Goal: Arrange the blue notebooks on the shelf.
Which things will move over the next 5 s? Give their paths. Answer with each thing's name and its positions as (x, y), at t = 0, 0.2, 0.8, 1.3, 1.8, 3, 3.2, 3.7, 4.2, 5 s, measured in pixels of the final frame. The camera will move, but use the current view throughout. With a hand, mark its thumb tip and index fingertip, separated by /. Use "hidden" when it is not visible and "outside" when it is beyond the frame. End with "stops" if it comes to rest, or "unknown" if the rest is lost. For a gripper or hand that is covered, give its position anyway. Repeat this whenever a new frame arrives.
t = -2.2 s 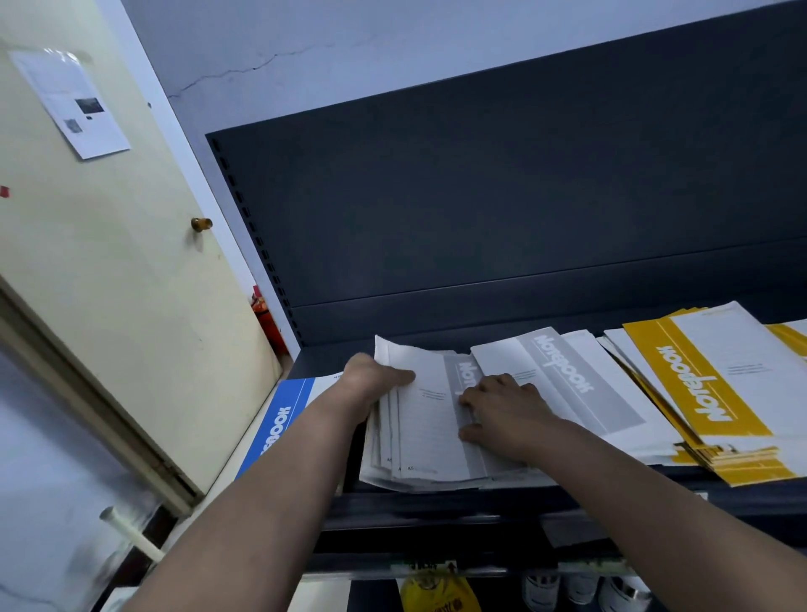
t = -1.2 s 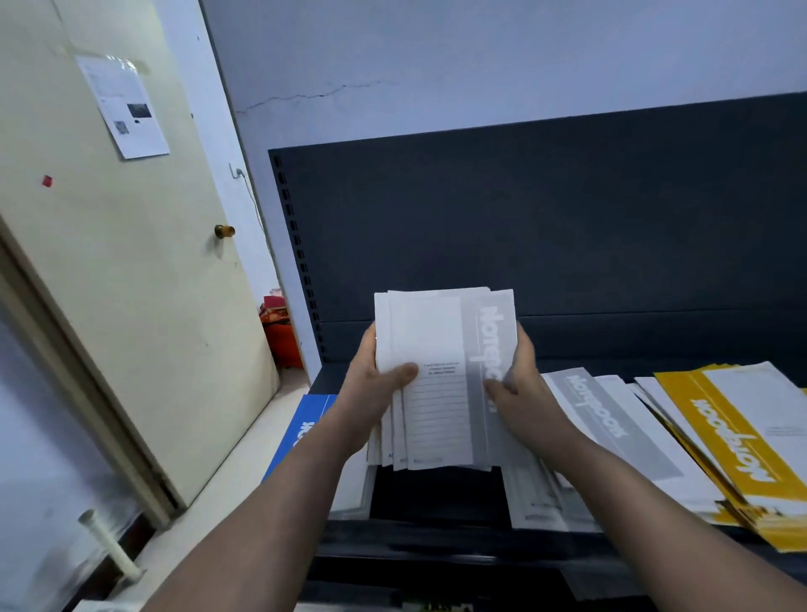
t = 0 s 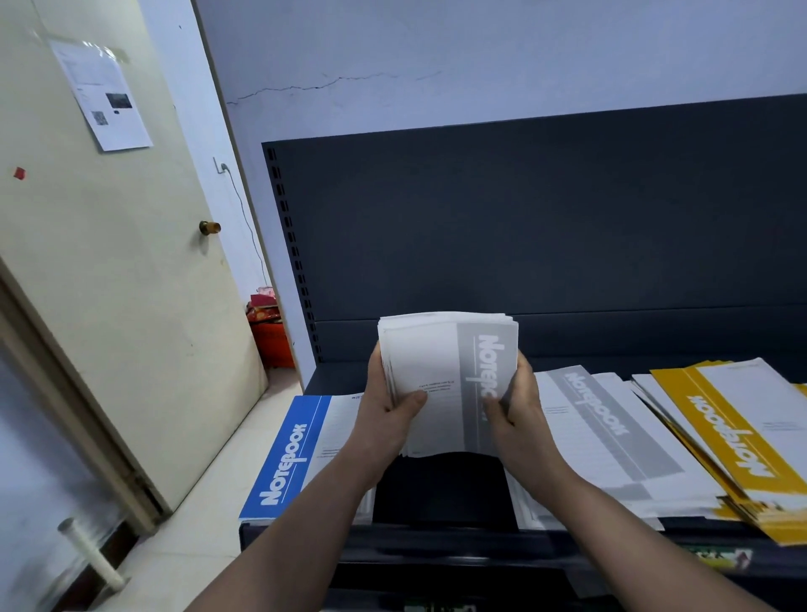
stack of gray notebooks: (448, 385) (449, 385) (442, 382) (441, 442) (437, 462) (435, 470) (434, 468) (458, 455) stops
stack of gray notebooks: (598, 432) (598, 432) (598, 432) (598, 432) (598, 432) (598, 432) (598, 432) (571, 430) (578, 429) (607, 354)
left hand: (420, 396)/(395, 340) (419, 399)/(393, 340) (409, 382)/(385, 317) (415, 430)/(401, 397) (400, 439)/(405, 419) (454, 407)/(455, 393) (453, 405)/(454, 386) (489, 393)/(492, 406) (548, 417)/(534, 422) (567, 345)/(562, 327)
right hand: (486, 392)/(498, 339) (489, 400)/(497, 340) (473, 388)/(505, 320) (472, 434)/(495, 388) (461, 447)/(450, 433) (468, 476)/(458, 453) (471, 473)/(461, 451) (602, 433)/(582, 421) (628, 438)/(642, 442) (648, 346)/(682, 298)

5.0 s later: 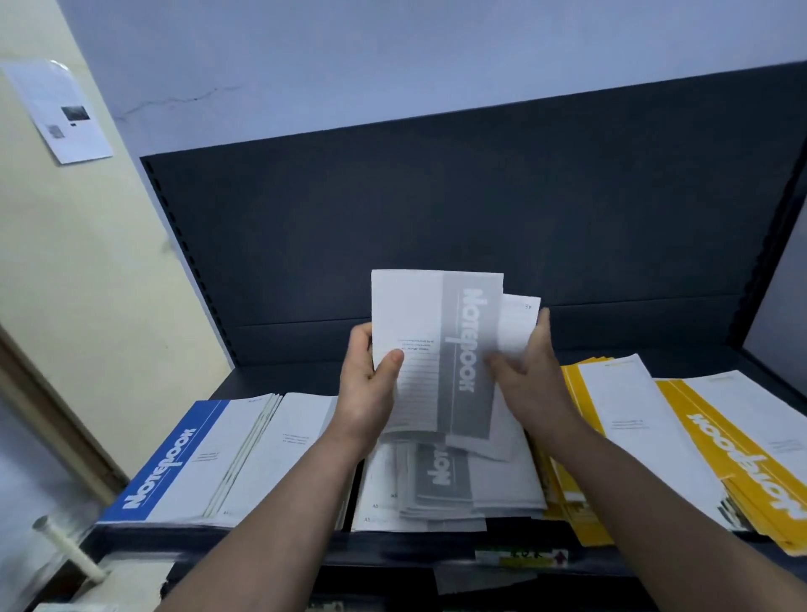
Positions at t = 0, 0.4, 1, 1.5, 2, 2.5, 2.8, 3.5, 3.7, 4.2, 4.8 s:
stack of gray notebooks: (441, 357) (453, 369) (439, 373) (283, 446) (287, 460) (278, 460) (291, 459) stops
stack of gray notebooks: (460, 480) (460, 480) (460, 480) (460, 480) (460, 480) (460, 480) (460, 480) (466, 448) (471, 449) (476, 448) (471, 425)
left hand: (401, 350)/(396, 332) (416, 383)/(418, 361) (391, 377)/(391, 332) (248, 436)/(267, 413) (255, 450)/(263, 431) (263, 448)/(267, 418) (334, 404)/(334, 405) (418, 439)/(418, 439) (417, 441)/(406, 431) (434, 432)/(424, 436) (430, 405)/(407, 382)
right hand: (481, 348)/(528, 299) (483, 372)/(498, 324) (481, 360)/(493, 303) (348, 426)/(342, 417) (349, 445)/(362, 402) (302, 540)/(315, 444) (378, 447)/(377, 413) (478, 458)/(467, 430) (481, 459)/(474, 439) (483, 460)/(478, 439) (490, 412)/(517, 343)

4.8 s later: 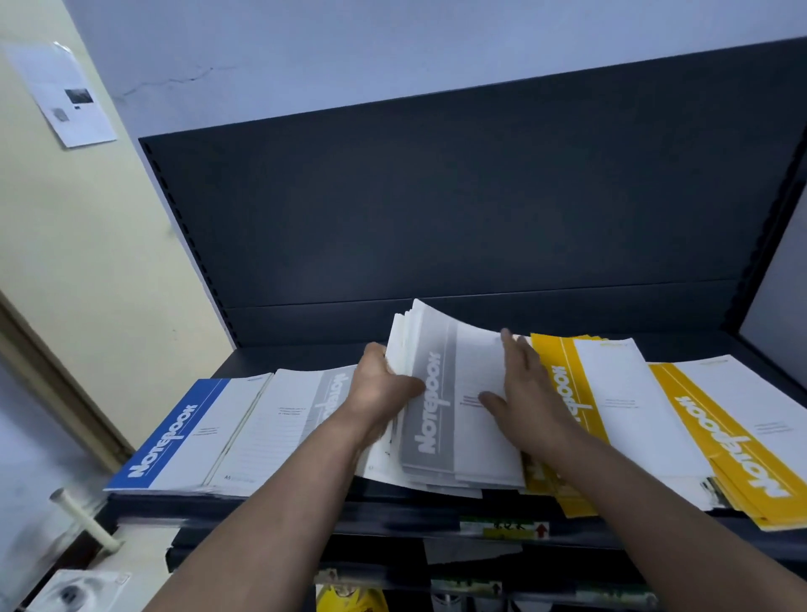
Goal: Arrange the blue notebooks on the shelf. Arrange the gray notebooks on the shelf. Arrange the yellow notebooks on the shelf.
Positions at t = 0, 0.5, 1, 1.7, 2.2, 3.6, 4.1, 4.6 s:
stack of gray notebooks: (456, 401) (437, 348) (430, 363) (428, 370) (431, 384) (423, 435) (423, 448) (410, 421)
stack of yellow notebooks: (612, 406) (612, 406) (612, 406) (612, 406) (612, 406) (612, 406) (612, 406) (581, 403)
left hand: (420, 383)/(399, 361) (406, 373)/(387, 332) (415, 378)/(392, 339) (406, 390)/(389, 353) (404, 385)/(378, 310) (378, 421)/(391, 411) (455, 399)/(461, 390) (534, 405)/(527, 415)
right hand: (479, 391)/(508, 324) (482, 348)/(496, 302) (464, 361)/(475, 325) (466, 380)/(483, 326) (463, 376)/(487, 312) (444, 415)/(435, 411) (539, 400)/(516, 383) (613, 420)/(620, 398)

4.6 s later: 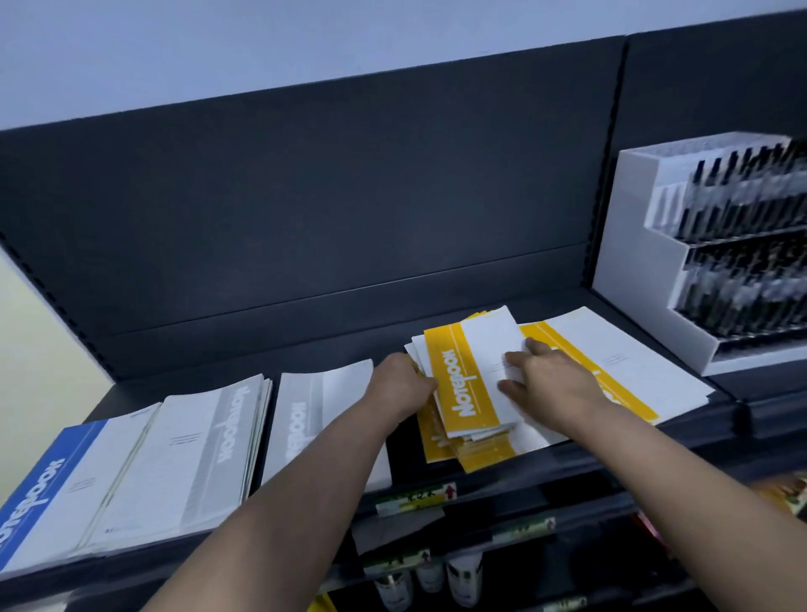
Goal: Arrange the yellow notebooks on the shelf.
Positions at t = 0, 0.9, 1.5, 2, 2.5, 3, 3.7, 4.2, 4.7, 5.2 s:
stack of yellow notebooks: (479, 370) (488, 365) (484, 312) (485, 309) (528, 316) (605, 345) (622, 358) (632, 357) stops
stack of yellow notebooks: (492, 439) (492, 439) (492, 439) (492, 439) (492, 439) (492, 439) (492, 439) (492, 439) (482, 384) (483, 382)
left hand: (434, 379)/(428, 390) (448, 350)/(440, 348) (452, 323)/(446, 311) (452, 320)/(450, 308) (474, 307)/(489, 305) (547, 332)/(555, 339) (555, 362)/(556, 356) (460, 343)/(460, 347) (428, 377)/(434, 378) (447, 357)/(436, 358)
right hand: (499, 378)/(504, 358) (500, 378)/(529, 319) (523, 332)/(531, 284) (532, 324)/(526, 291) (577, 321)/(548, 287) (647, 340)/(624, 337) (659, 352)/(628, 332) (555, 352)/(533, 330) (504, 391)/(499, 368) (501, 402)/(500, 371)

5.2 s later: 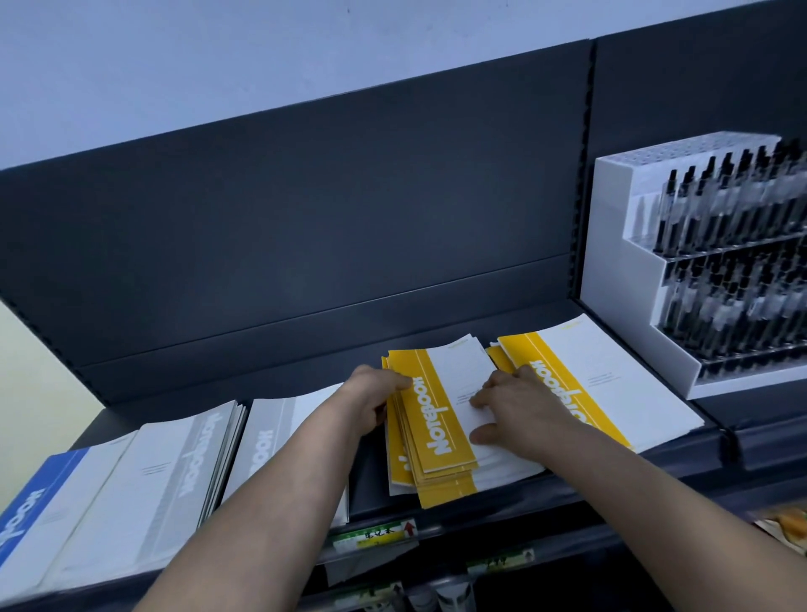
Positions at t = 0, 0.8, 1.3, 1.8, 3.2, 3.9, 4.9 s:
stack of yellow notebooks: (454, 406) (453, 406) (449, 413) (443, 414) (395, 374) (420, 332) (613, 376)
left hand: (414, 382)/(404, 383) (426, 393)/(407, 389) (405, 407)/(405, 403) (431, 403)/(419, 398) (403, 372)/(387, 345) (424, 326)/(409, 310) (584, 375)/(534, 367)
right hand: (464, 431)/(469, 396) (461, 431)/(469, 400) (460, 432)/(466, 402) (457, 435)/(465, 388) (460, 371)/(467, 328) (485, 333)/(496, 296) (624, 361)/(622, 313)

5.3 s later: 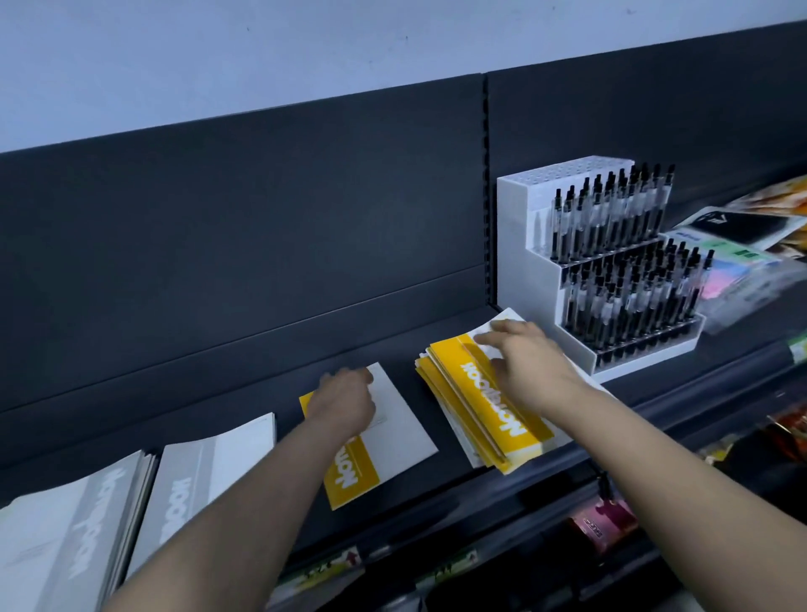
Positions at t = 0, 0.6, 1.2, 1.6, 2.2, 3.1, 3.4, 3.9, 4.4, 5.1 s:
stack of yellow notebooks: (504, 391) (504, 391) (504, 391) (504, 391) (534, 391) (343, 379) (314, 409) (310, 422) (329, 470) (327, 477)
single yellow notebook: (368, 435) (339, 452) (335, 387) (550, 384) (576, 363) (301, 430) (259, 454) (267, 457) (305, 491) (297, 501)
left hand: (362, 390)/(367, 373) (382, 425)/(411, 396) (400, 310)/(403, 315) (474, 363)/(454, 372) (496, 368)/(474, 371) (334, 373)/(316, 335) (326, 418)/(305, 386) (310, 416)/(286, 377) (323, 454)/(314, 441) (316, 449)/(311, 444)
right hand: (496, 356)/(474, 327) (452, 396)/(424, 381) (529, 305)/(543, 287) (561, 362)/(563, 341) (532, 361)/(542, 363) (409, 363)/(423, 305) (391, 398)/(397, 357) (370, 377)/(386, 319) (376, 423)/(379, 410) (372, 436)/(382, 383)

